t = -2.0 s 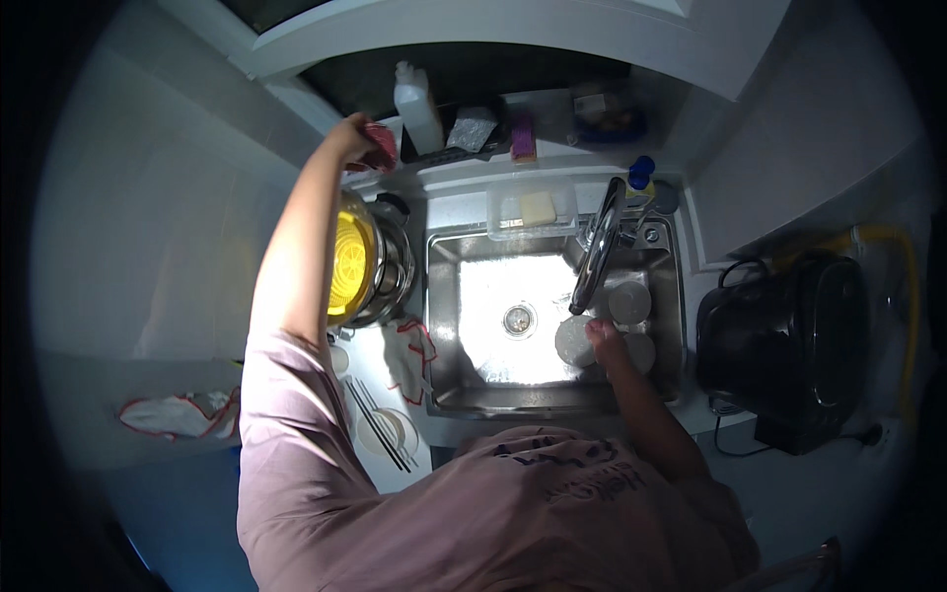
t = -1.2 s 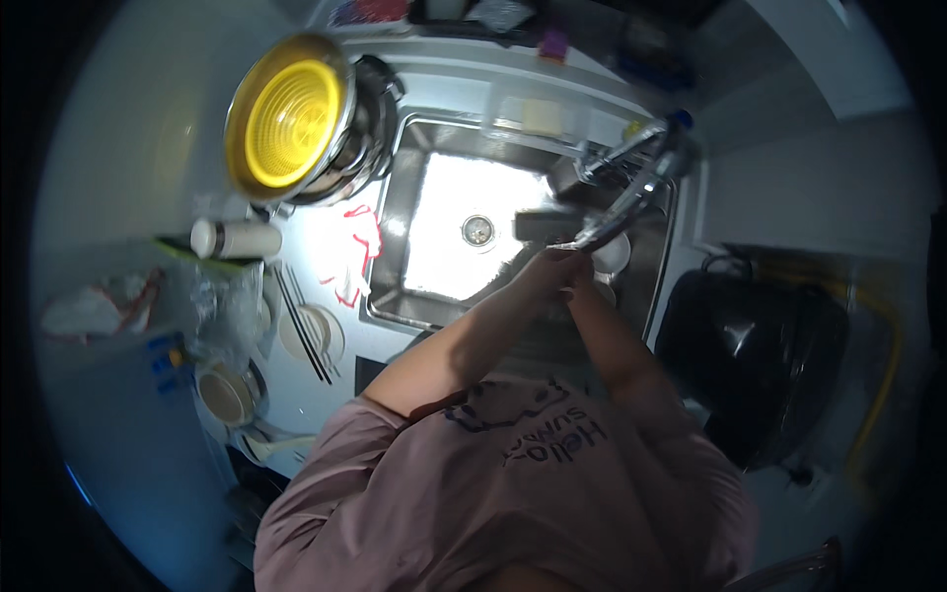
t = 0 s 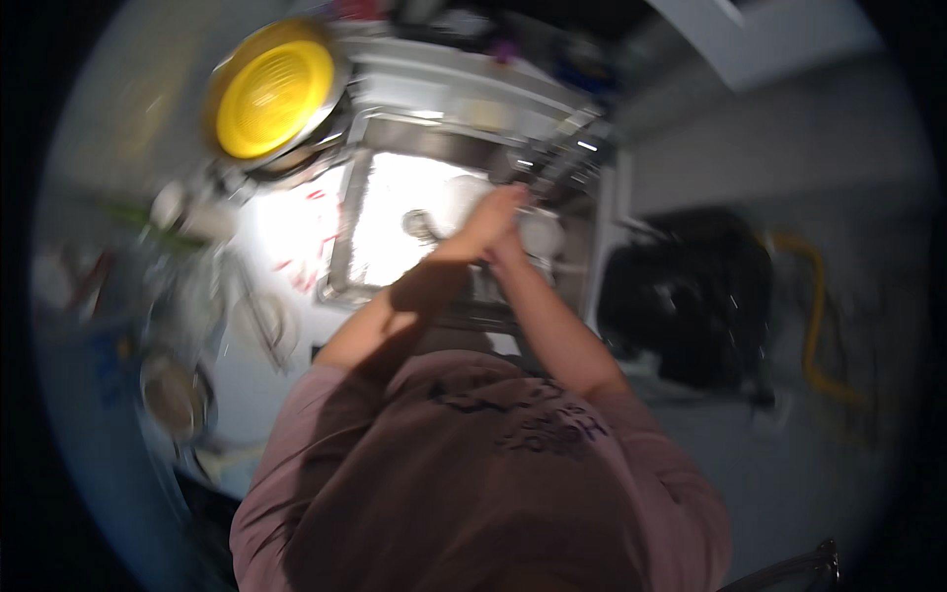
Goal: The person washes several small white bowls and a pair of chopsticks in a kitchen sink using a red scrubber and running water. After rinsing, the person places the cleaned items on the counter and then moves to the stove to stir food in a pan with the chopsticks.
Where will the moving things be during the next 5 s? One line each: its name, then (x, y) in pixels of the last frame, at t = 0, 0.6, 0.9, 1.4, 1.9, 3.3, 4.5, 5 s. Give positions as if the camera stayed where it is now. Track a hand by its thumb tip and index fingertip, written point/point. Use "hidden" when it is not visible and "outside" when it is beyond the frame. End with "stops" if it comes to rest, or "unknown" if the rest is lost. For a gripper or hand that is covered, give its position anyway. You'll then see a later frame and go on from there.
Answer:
small white plate: (468, 204) (485, 227) (484, 224) (490, 220) (484, 218) (492, 214) (490, 212) (498, 205)
left hand: (518, 196)/(524, 196) (467, 208)/(464, 221) (459, 213)/(470, 224) (459, 203)/(467, 211) (455, 202)/(464, 205) (460, 203)/(472, 210) (477, 182)/(475, 203) (498, 214)/(509, 195)
right hand: (490, 213)/(481, 216) (510, 240)/(508, 236) (480, 236)/(504, 217) (475, 261)/(485, 245) (488, 254)/(494, 248) (490, 256)/(492, 235) (497, 235)/(502, 224) (500, 208)/(502, 197)

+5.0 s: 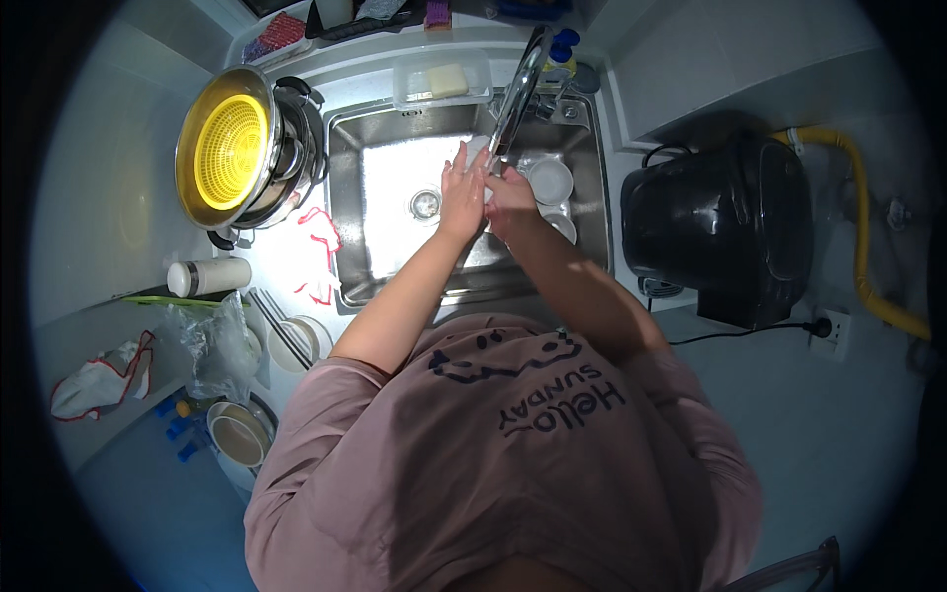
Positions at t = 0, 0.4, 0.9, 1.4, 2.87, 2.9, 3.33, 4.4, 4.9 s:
small white plate: (481, 166) (486, 193) (473, 196) (489, 186) (464, 179) (461, 181) (436, 216) (451, 204) (444, 222)
left hand: (483, 175)/(490, 152) (496, 188)/(493, 165) (437, 169)/(456, 169) (487, 204)/(497, 187) (435, 185)/(429, 188) (431, 184)/(424, 185) (404, 224)/(407, 216) (392, 273)/(369, 264) (412, 318)/(398, 316)
right hand: (483, 168)/(483, 156) (494, 169)/(484, 171) (502, 166)/(492, 176) (527, 144)/(476, 163) (496, 169)/(489, 168) (493, 174)/(488, 174) (483, 220)/(486, 218) (478, 205)/(484, 204) (483, 220)/(489, 217)

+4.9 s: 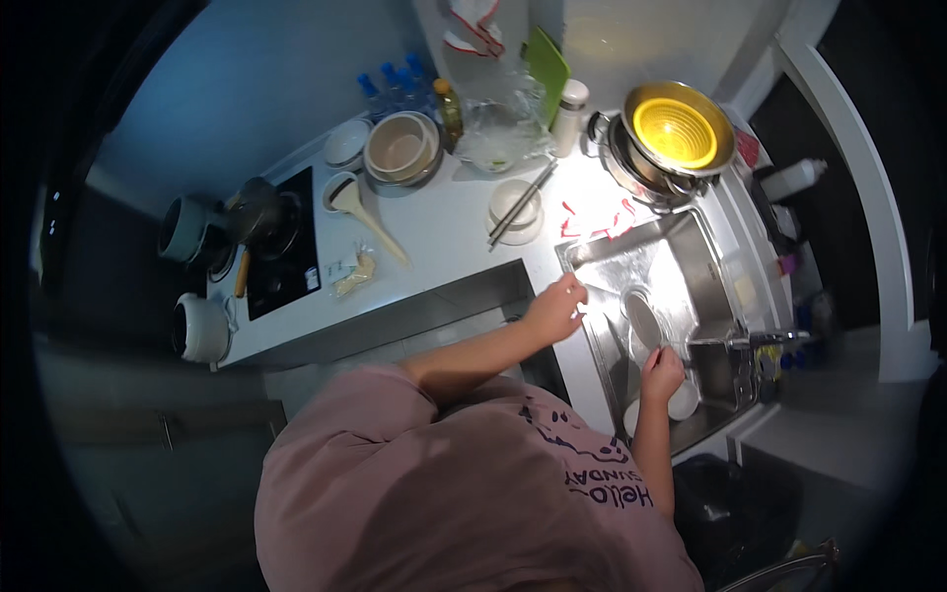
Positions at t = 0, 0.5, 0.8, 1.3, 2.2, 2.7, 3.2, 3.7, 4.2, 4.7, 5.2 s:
small white plate: (645, 324) (541, 254) (439, 212) (423, 219) (442, 199) stops
small white bowl: (638, 419) (638, 419) (638, 419) (638, 419) (664, 331) (675, 344) (690, 341) (681, 349) (681, 341) (698, 353) (698, 339)
left hand: (581, 316)/(583, 304) (459, 259)/(469, 270) (418, 215)/(418, 219) (430, 228)/(408, 203) (654, 314)/(640, 314) (688, 323)/(680, 328) (686, 349)/(707, 340) (695, 319)/(683, 327) (673, 320)/(671, 335) (705, 338)/(685, 364) (710, 316)/(710, 341)
right hand: (654, 355)/(657, 359) (563, 285)/(564, 298) (456, 224)/(464, 239) (631, 351)/(627, 361) (665, 350)/(654, 358) (669, 342)/(666, 345) (700, 354)/(695, 346) (700, 360)/(698, 356) (698, 330)/(712, 329) (705, 363)/(700, 360) (694, 361)/(694, 361)

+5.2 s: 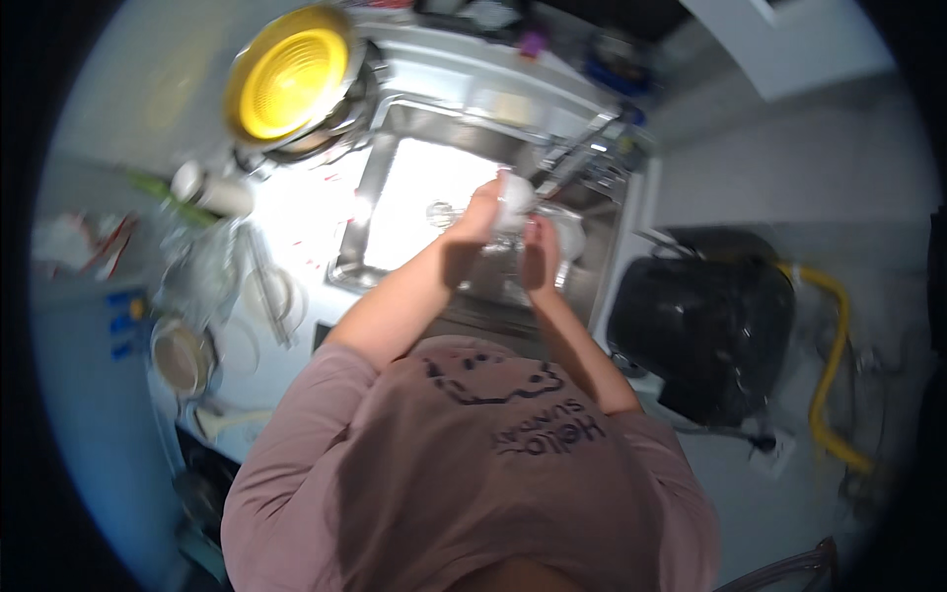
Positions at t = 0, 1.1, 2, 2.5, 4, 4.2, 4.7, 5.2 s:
small white bowl: (512, 203) (518, 216) (510, 228) (499, 220) (523, 232) (495, 219) (440, 227) (412, 238)
small white bowl: (564, 237) (564, 237) (564, 237) (564, 237) (564, 237) (564, 237) (535, 229) (490, 219)
left hand: (502, 172)/(525, 191) (504, 257)/(503, 245) (483, 253)/(493, 227) (498, 261)/(500, 249) (505, 223)/(500, 229) (464, 234)/(454, 234) (415, 259)/(409, 254) (397, 254)/(389, 244)
right hand: (529, 226)/(530, 220) (548, 199)/(527, 199) (535, 200)/(511, 204) (532, 202)/(510, 203) (504, 248)/(530, 220) (545, 245)/(535, 248) (541, 245)/(535, 253) (501, 239)/(498, 246)

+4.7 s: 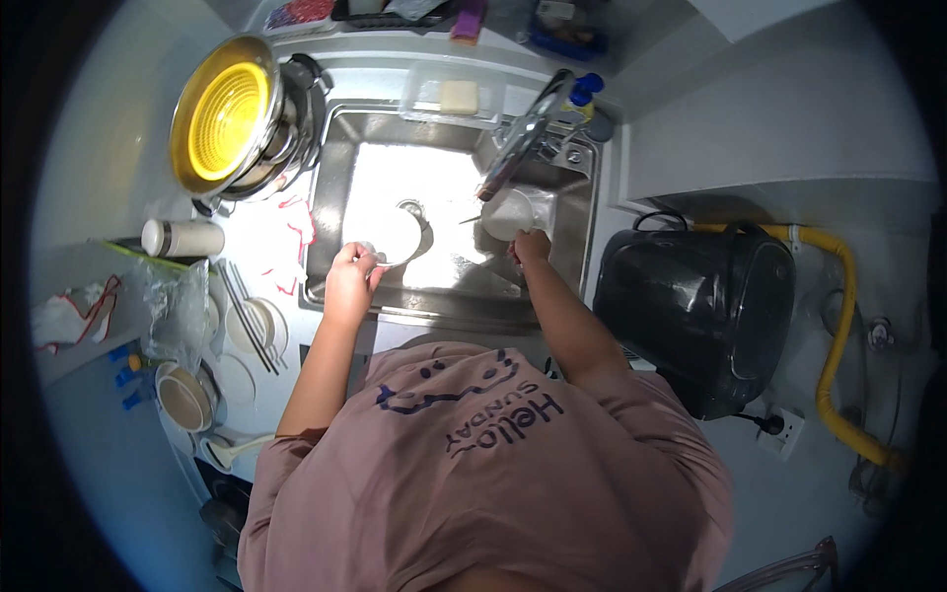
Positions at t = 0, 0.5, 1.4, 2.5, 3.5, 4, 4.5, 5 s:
small white bowl: (392, 235) (372, 247) (366, 247) (368, 257) (322, 272) (230, 380) stops
small white bowl: (507, 216) (455, 213) (469, 204) (462, 197) (480, 203) (465, 210) stops
left hand: (381, 268)/(374, 263) (360, 266)/(351, 257) (335, 252)/(340, 248) (357, 292)/(351, 284) (331, 315)/(322, 308) (252, 392)/(243, 394) (261, 384)/(250, 378) (450, 206)/(464, 218)
right hand: (520, 230)/(515, 239) (473, 231)/(471, 239) (491, 227)/(484, 240) (470, 222)/(484, 230) (499, 221)/(506, 227) (488, 223)/(493, 230) (490, 218)/(494, 223) (477, 237)/(479, 233)

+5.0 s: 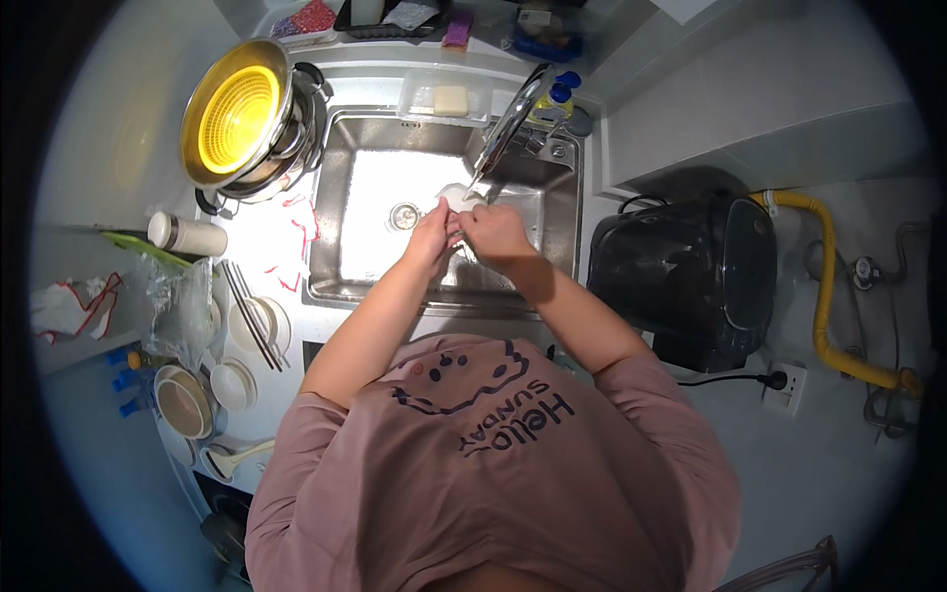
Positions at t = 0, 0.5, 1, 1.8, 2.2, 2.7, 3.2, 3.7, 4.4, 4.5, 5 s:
small white bowl: (459, 204) (467, 208) (463, 202) (474, 235) (475, 201) (435, 206) (407, 235) (387, 225) (349, 249) (276, 322) (229, 392)
left hand: (443, 201)/(458, 212) (449, 188)/(462, 195) (446, 238)/(454, 227) (446, 221)/(450, 238) (456, 218)/(453, 217) (414, 231)/(423, 213) (406, 250)/(411, 240) (408, 246)/(407, 240) (352, 284)/(334, 260) (303, 330)/(266, 308) (233, 411)/(249, 409)
right hand: (471, 227)/(472, 223) (463, 202)/(465, 191) (482, 177)/(468, 179) (522, 188)/(513, 195) (553, 128)/(555, 129) (538, 127)/(556, 122) (479, 232)/(481, 226) (486, 241)/(486, 240) (465, 241)/(466, 242) (458, 240)/(459, 239) (364, 255)/(367, 254)

